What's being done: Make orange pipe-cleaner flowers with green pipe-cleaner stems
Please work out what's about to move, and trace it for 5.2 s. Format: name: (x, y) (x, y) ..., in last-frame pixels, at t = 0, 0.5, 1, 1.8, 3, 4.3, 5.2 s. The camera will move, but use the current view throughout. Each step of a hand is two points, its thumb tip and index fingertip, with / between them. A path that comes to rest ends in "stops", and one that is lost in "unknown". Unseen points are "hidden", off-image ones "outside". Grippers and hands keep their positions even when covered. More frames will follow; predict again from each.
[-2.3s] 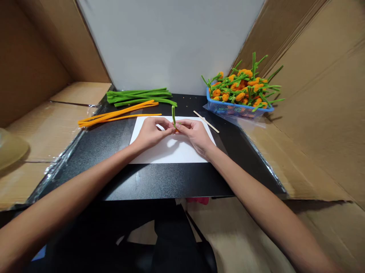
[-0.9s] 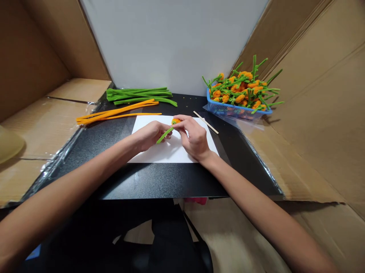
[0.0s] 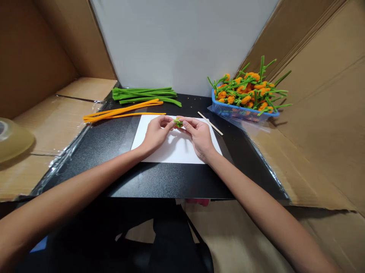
orange pipe-cleaner flower with green stem: (178, 123) (179, 123) (178, 122) (177, 124) (177, 131) (176, 130) (179, 126)
left hand: (178, 122)/(175, 123) (179, 121)/(172, 121) (178, 119)/(172, 118) (176, 120)/(175, 121) (178, 130)/(179, 129) (179, 132)/(180, 129) (179, 127)/(181, 123)
right hand: (181, 120)/(178, 120) (180, 123)/(177, 120) (180, 122)/(179, 121) (177, 127)/(178, 125) (184, 120)/(183, 129) (181, 133)/(180, 137) (178, 129)/(179, 135)

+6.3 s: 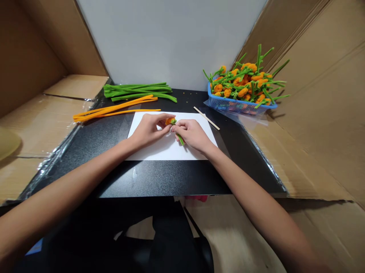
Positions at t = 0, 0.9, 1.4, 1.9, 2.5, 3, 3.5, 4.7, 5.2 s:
orange pipe-cleaner flower with green stem: (173, 124) (174, 124) (176, 128) (177, 133) (176, 125) (175, 123) (179, 124) (176, 128) (178, 126)
left hand: (173, 127)/(176, 120) (176, 126)/(177, 125) (174, 129)/(174, 129) (177, 134)/(176, 137) (173, 129)/(175, 133) (175, 128)/(176, 131) (177, 123)/(176, 124) (177, 122)/(175, 124) (175, 119)/(171, 119)
right hand: (172, 128)/(175, 136) (176, 123)/(177, 123) (175, 124)/(178, 131) (175, 128)/(173, 128) (176, 121)/(178, 125) (177, 121)/(177, 124) (179, 123)/(180, 125) (175, 124)/(178, 128) (178, 122)/(180, 125)

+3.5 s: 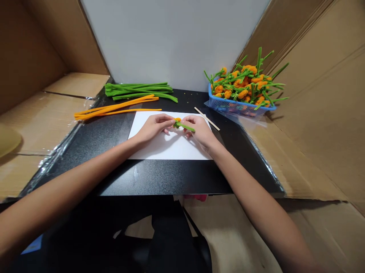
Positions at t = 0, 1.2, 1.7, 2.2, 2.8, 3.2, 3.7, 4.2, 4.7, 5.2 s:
orange pipe-cleaner flower with green stem: (180, 124) (177, 128) (179, 126) (177, 130) (176, 127) (180, 125) (177, 122) (177, 120) (177, 114) (174, 114)
left hand: (178, 123)/(177, 123) (178, 122)/(176, 124) (176, 119)/(172, 118) (177, 125)/(174, 124) (176, 123)/(173, 123) (179, 124)/(176, 121) (175, 124)/(175, 121) (173, 122)/(174, 122) (178, 124)/(177, 116) (178, 122)/(176, 117)
right hand: (180, 123)/(181, 125) (176, 124)/(178, 127) (179, 122)/(181, 125) (175, 123)/(179, 123) (176, 122)/(179, 124) (178, 120)/(180, 122) (179, 120)/(179, 122) (179, 120)/(178, 121) (178, 114)/(182, 117) (177, 116)/(181, 118)

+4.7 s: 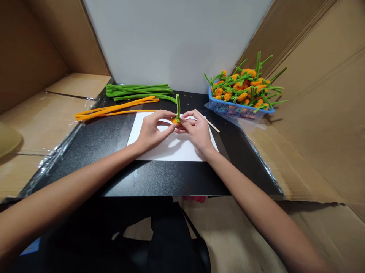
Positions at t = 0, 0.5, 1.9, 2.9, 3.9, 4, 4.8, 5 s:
left hand: (178, 125)/(177, 118) (179, 124)/(177, 119) (176, 121)/(174, 120) (176, 121)/(174, 119) (174, 119)/(175, 119) stops
right hand: (178, 116)/(183, 118) (178, 117)/(181, 120) (175, 120)/(179, 120) (179, 120)/(178, 121) (175, 123)/(178, 117) stops

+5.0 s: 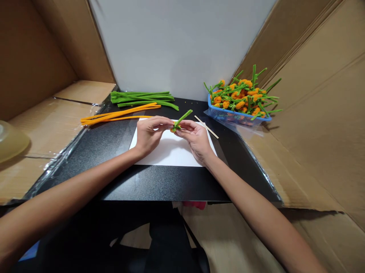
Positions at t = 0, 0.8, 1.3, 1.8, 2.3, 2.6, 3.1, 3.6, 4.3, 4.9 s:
right hand: (175, 131)/(178, 124) (178, 124)/(178, 120) (178, 126)/(179, 124) (178, 126)/(179, 126) (179, 126)/(178, 126) (180, 125)/(180, 125) (179, 126)/(179, 125) (177, 127)/(179, 127) (176, 130)/(178, 118) (175, 133)/(175, 122)

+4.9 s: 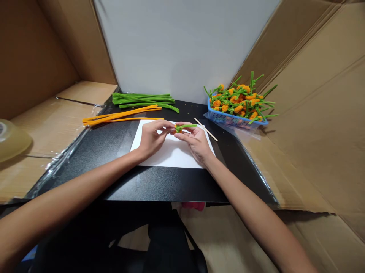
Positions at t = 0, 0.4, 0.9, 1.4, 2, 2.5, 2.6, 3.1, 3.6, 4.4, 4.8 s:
orange pipe-cleaner flower with green stem: (180, 130) (179, 127) (188, 121) (275, 48) (216, 92) hidden hidden hidden hidden hidden hidden
pair of orange pipe cleaners: hidden hidden hidden hidden hidden (134, 116) (133, 117) (152, 95) (195, 164) (165, 157) (167, 155)
left hand: (174, 128)/(176, 129) (173, 124)/(175, 123) (144, 117)/(139, 107) (143, 117)/(141, 113) (143, 114)/(145, 114) (142, 114)/(146, 115) (142, 114)/(146, 115) (136, 106)/(139, 108) (142, 100)/(147, 103) (170, 122)/(172, 128) (172, 124)/(167, 126)
right hand: (176, 135)/(176, 125) (178, 132)/(178, 121) (190, 122)/(191, 116) (275, 56)/(280, 40) (220, 95)/(210, 94) (165, 106)/(159, 105) (161, 107)/(157, 108) (179, 87)/(180, 89) (193, 98)/(195, 102) (171, 122)/(170, 128) (173, 121)/(171, 122)

